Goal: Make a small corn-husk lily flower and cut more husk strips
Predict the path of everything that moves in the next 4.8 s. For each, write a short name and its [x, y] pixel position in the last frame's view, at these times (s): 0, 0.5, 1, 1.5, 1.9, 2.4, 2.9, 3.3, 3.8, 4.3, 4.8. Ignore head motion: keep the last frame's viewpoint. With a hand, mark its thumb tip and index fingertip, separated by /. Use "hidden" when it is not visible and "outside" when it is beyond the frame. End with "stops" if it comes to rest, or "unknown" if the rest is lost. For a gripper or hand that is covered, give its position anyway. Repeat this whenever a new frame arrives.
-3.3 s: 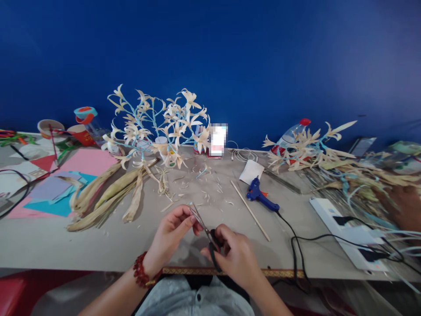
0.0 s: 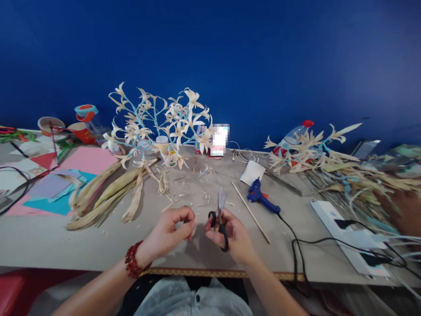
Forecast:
black-handled scissors: [219, 219] [218, 216] [225, 213] [210, 240] [210, 239] [210, 238] [211, 237] [210, 239] [211, 239] [216, 220] [211, 218]
small corn-husk petal piece: [193, 229] [200, 227] [203, 223] [196, 214] [196, 215] [195, 214] [197, 220] [197, 225] [198, 226] [197, 220] [199, 202]
left hand: [196, 223]/[191, 231] [197, 225]/[196, 230] [199, 219]/[200, 223] [195, 213]/[196, 220] [197, 215]/[197, 222] [197, 215]/[196, 222] [199, 221]/[198, 229] [198, 225]/[199, 231] [200, 224]/[199, 232] [200, 216]/[197, 223] [199, 197]/[198, 203]
right hand: [206, 233]/[213, 225] [203, 229]/[211, 218] [204, 223]/[212, 216] [208, 257]/[214, 249] [207, 254]/[214, 250] [205, 254]/[218, 249] [209, 256]/[220, 248] [207, 257]/[219, 249] [206, 258]/[221, 248] [215, 230]/[224, 226] [217, 225]/[220, 213]

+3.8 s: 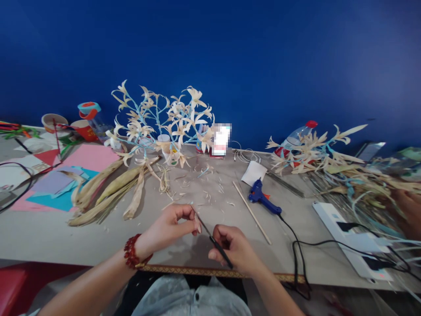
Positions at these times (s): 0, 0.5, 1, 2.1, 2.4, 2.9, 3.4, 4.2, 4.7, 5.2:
black-handled scissors: [212, 238] [217, 219] [211, 217] stops
small corn-husk petal piece: [199, 225] [198, 219] [200, 201] [199, 197] [197, 200] [198, 198] stops
left hand: [201, 223]/[199, 231] [201, 215]/[198, 222] [200, 196]/[199, 202] [194, 197]/[196, 200] [192, 201]/[194, 204] [195, 201]/[197, 203] [194, 200]/[196, 201] [193, 200]/[195, 204] [193, 199]/[194, 203] [191, 198]/[192, 202]
right hand: [207, 257]/[221, 248] [215, 229]/[225, 226] [217, 225]/[221, 213] [200, 201]/[201, 199] [201, 202]/[201, 206] [200, 202]/[200, 204] [201, 200]/[201, 204] [200, 202]/[199, 201] [201, 200]/[199, 199] [204, 199]/[202, 197]

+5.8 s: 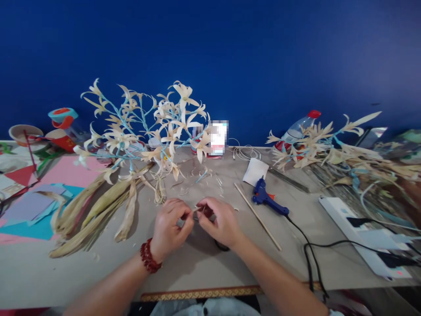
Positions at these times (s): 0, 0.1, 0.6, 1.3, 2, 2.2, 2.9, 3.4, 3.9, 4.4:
small corn-husk petal piece: [196, 209] [195, 210] [196, 210] [197, 209] [197, 214] [197, 220] [198, 226] [201, 226] [202, 223] [199, 221]
left hand: [190, 215]/[191, 220] [191, 215]/[192, 221] [192, 215]/[193, 221] [190, 214]/[192, 218] [192, 210]/[194, 213] [196, 215]/[194, 219] [195, 219]/[193, 224] [199, 222]/[197, 226] [197, 220]/[194, 225] [195, 218]/[193, 223]
right hand: [201, 213]/[200, 211] [199, 214]/[199, 215] [199, 215]/[197, 214] [206, 206]/[205, 209] [201, 218]/[203, 219] [200, 222]/[203, 224] [205, 226]/[207, 226] [202, 226]/[205, 226] [207, 219]/[207, 219] [213, 216]/[214, 217]

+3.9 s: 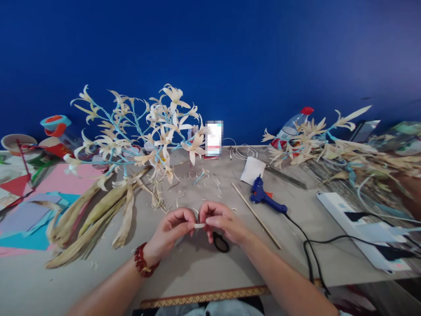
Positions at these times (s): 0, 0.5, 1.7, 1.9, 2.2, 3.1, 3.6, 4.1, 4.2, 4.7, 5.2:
small corn-husk petal piece: [199, 226] [196, 223] [195, 227] [202, 218] [197, 226] [198, 227] [199, 227] [191, 198] [190, 194] [197, 174] hidden
left hand: [194, 223]/[192, 228] [192, 220]/[190, 226] [194, 227]/[193, 229] [187, 219]/[188, 227] [192, 223]/[192, 227] [193, 225]/[192, 229] [192, 225]/[190, 230] [188, 202]/[188, 203] [188, 196]/[188, 197] [194, 175]/[195, 178] [180, 186]/[184, 186]

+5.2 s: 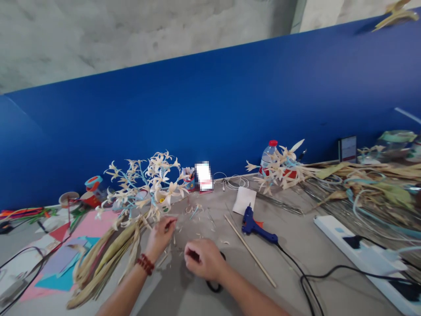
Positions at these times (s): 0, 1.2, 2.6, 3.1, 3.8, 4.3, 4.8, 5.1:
long narrow corn-husk strip: hidden hidden hidden [149, 234] [171, 236] [177, 251] [176, 242] [180, 243]
short pale dried corn husk: [131, 255] [131, 255] [139, 257] [140, 242] [131, 263] stops
left hand: [174, 222]/[178, 221] [184, 272]/[186, 280] [147, 240]/[151, 235] [149, 253]/[155, 247] [174, 274]/[182, 269] [179, 255]/[179, 258] stops
right hand: [189, 258]/[188, 259] [215, 234]/[215, 252] unknown

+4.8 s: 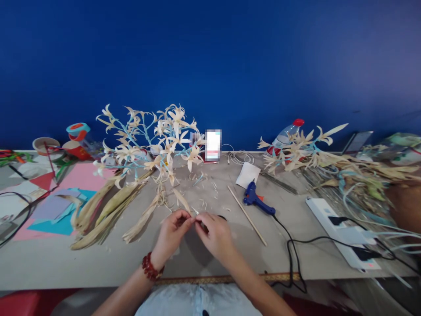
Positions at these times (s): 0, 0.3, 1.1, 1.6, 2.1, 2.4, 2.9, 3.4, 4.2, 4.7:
thin wooden stick: [247, 215] [247, 215] [247, 215] [247, 215] [247, 215] [247, 215] [247, 215] [247, 198] [192, 205] [189, 205]
long narrow corn-husk strip: [186, 207] [190, 208] [197, 220] [198, 220] [220, 215] [224, 211] [211, 207] [196, 201] [222, 223] [227, 230]
left hand: [194, 219]/[192, 222] [192, 219]/[192, 222] [197, 224]/[195, 228] [195, 225]/[194, 229] [155, 207]/[156, 208] [139, 204]/[138, 201] [198, 220]/[196, 227] [188, 212]/[188, 217] [196, 222]/[197, 226] [196, 220]/[196, 224]
right hand: [197, 223]/[195, 224] [197, 228]/[192, 226] [198, 225]/[202, 225] [196, 224]/[201, 226] [222, 219]/[226, 221] [223, 215]/[226, 217] [220, 215]/[221, 213] [249, 209]/[247, 210] [201, 220]/[201, 232] [198, 221]/[199, 236]

